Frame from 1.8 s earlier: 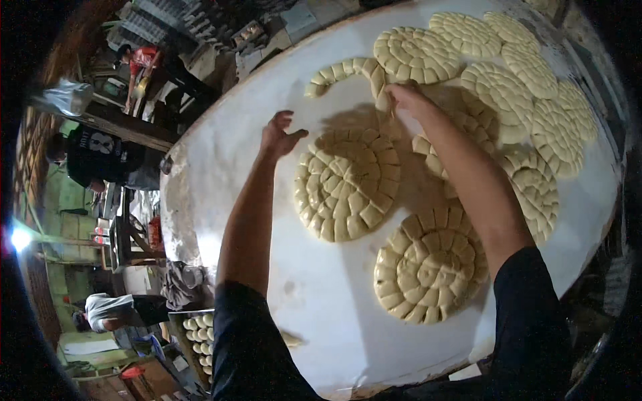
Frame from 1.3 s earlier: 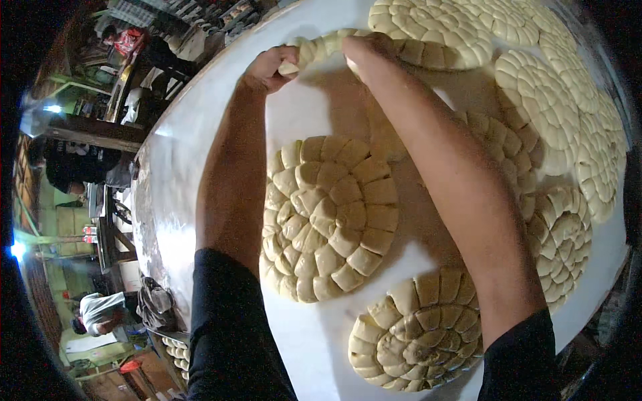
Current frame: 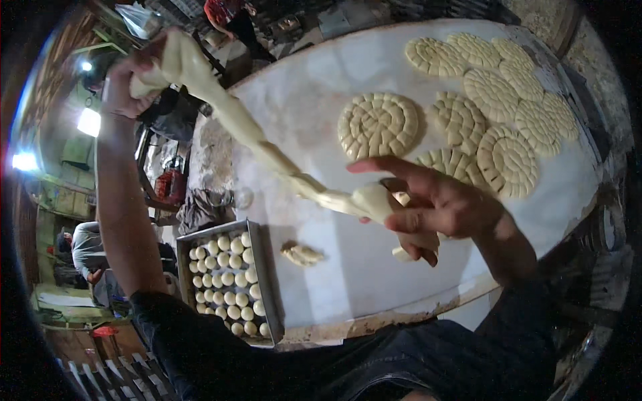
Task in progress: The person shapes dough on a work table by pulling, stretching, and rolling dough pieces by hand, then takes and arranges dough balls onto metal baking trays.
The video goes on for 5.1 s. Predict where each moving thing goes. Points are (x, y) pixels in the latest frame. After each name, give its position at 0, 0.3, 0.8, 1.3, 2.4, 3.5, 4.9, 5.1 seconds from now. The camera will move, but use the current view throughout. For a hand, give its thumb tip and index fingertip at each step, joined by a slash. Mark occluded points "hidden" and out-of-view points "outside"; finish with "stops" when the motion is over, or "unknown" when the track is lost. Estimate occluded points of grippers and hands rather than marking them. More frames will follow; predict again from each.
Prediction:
long dough rope: (266, 150) (324, 175) (329, 191) (338, 200) (317, 229) (322, 197) (317, 186) (317, 186)
left hand: (136, 61)/(165, 40) (246, 120)/(256, 110) (218, 187)/(216, 168) (370, 283)/(366, 277) (337, 339)/(345, 330) (324, 346)/(322, 340) (318, 265)/(310, 258) (356, 302)/(351, 295)
right hand: (391, 218)/(361, 167) (362, 230)/(360, 208) (384, 207)/(383, 188) (384, 267)/(384, 256) (346, 352)/(339, 340) (365, 232)/(372, 225) (384, 266)/(385, 260) (401, 302)/(398, 294)

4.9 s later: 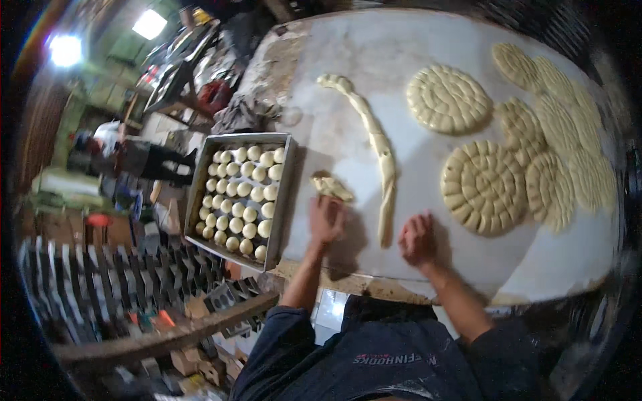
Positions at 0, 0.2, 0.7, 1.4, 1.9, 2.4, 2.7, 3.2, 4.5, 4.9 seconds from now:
small irregular dough lump: (332, 186) (332, 186) (332, 186) (340, 187) (297, 200) (339, 176) stops
left hand: (342, 208)/(337, 198) (363, 260)/(361, 250) (334, 252)/(332, 248) (315, 243)/(317, 234) (318, 200)/(331, 193) (332, 191)/(314, 178) (366, 237)/(377, 239) (324, 297)/(323, 290) (346, 215)/(344, 207) (339, 215)/(335, 209)
right hand: (405, 233)/(408, 228) (405, 277)/(406, 268) (424, 243)/(425, 235) (368, 199)/(373, 197) (332, 201)/(334, 197) (386, 205)/(395, 198) (369, 247)/(373, 234) (328, 294)/(337, 296) (396, 229)/(401, 224) (406, 221)/(409, 214)

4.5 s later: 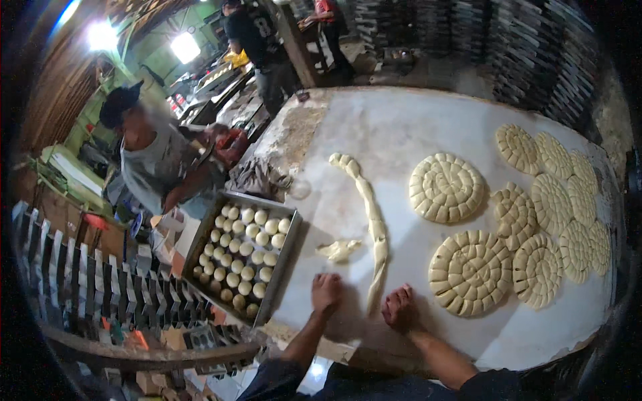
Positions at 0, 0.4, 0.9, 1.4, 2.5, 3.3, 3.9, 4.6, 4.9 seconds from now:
metal baking tray with dark circles: (208, 340) (208, 340) (208, 340) (208, 340) (213, 346) outside (239, 300) (248, 245) (258, 237)
left hand: (340, 282)/(339, 275) (334, 281)/(331, 275) (310, 336)/(292, 316) (238, 396)/(231, 393) outside outside (221, 374)/(227, 371) (207, 288)/(209, 289) (208, 274)/(212, 278)
right hand: (385, 302)/(390, 297) (395, 295)/(399, 290) (351, 317)/(351, 303) (277, 373)/(283, 367) (225, 363)/(229, 363) outside (364, 385)/(365, 381) (338, 344)/(341, 341) (345, 350)/(349, 348)

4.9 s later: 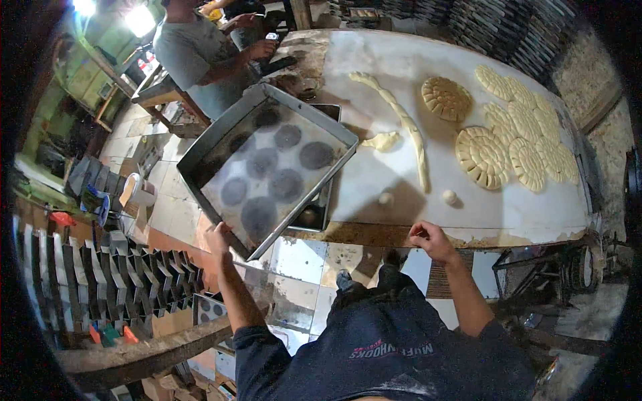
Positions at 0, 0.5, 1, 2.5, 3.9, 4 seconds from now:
round dough ball: (385, 198) (385, 198) hidden (245, 233) stops
round dough ball: (449, 197) (434, 198) hidden (264, 217) stops
left hand: (219, 219)/(224, 222) (368, 203)/(355, 181) (370, 178)/(366, 170) (251, 238)/(235, 216) (413, 205)/(409, 207) (411, 207)/(405, 210)
right hand: (412, 235)/(413, 233) (428, 199)/(433, 189) (430, 193)/(432, 189) (303, 216)/(299, 208) (442, 179)/(443, 173) (447, 178)/(449, 170)

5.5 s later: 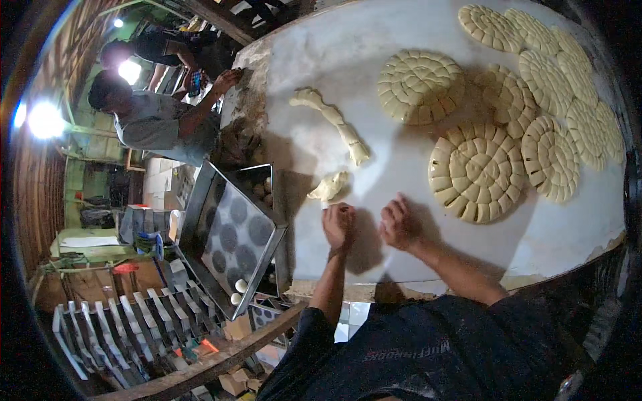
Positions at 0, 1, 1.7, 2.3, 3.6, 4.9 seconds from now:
small irregular dough lump: (329, 186) (334, 185) (333, 220) (316, 194) stops
round dough ball: hidden hidden hidden (399, 243) (433, 249) (389, 230)
left hand: (350, 214)/(345, 211) (346, 247)/(346, 238) (350, 217)/(355, 220) (371, 247)/(379, 245) (344, 256)/(341, 239) (347, 240)/(350, 231)
right hand: (385, 227)/(387, 218) (350, 167)/(356, 163) (372, 193)/(373, 187) (373, 257)/(378, 246) (423, 251)/(426, 242) (382, 226)/(383, 222)

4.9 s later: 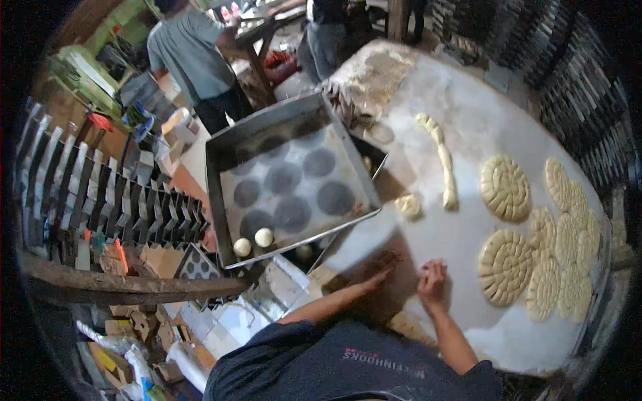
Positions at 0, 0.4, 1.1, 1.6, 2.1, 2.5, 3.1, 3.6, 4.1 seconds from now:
long dough rope: (443, 155) (443, 155) (443, 155) (438, 153) (441, 139) stops
round dough ball: hidden (303, 218) (289, 224) stops
round dough ball: (425, 273) (399, 252) (314, 216) stops
small dough piece: hidden hidden hidden hidden (405, 253) (384, 290) hidden hidden hidden
small dough piece: hidden hidden hidden hidden hidden (418, 293) (442, 304) (442, 270) (440, 232)
left hand: (391, 258)/(396, 253) (306, 224)/(306, 206) (437, 248)/(440, 224) (446, 175)/(431, 170) (412, 255)/(410, 255) (392, 295)/(384, 277) (383, 251)/(390, 232) (363, 257)/(369, 239) (388, 267)/(394, 262)
right hand: (426, 266)/(427, 264) (397, 248)/(399, 239) (428, 272)/(430, 271) (440, 292)/(444, 293) (439, 276)/(436, 277) (415, 293)/(421, 283) (438, 302)/(446, 299) (438, 287)/(441, 283) (431, 224)/(437, 224)

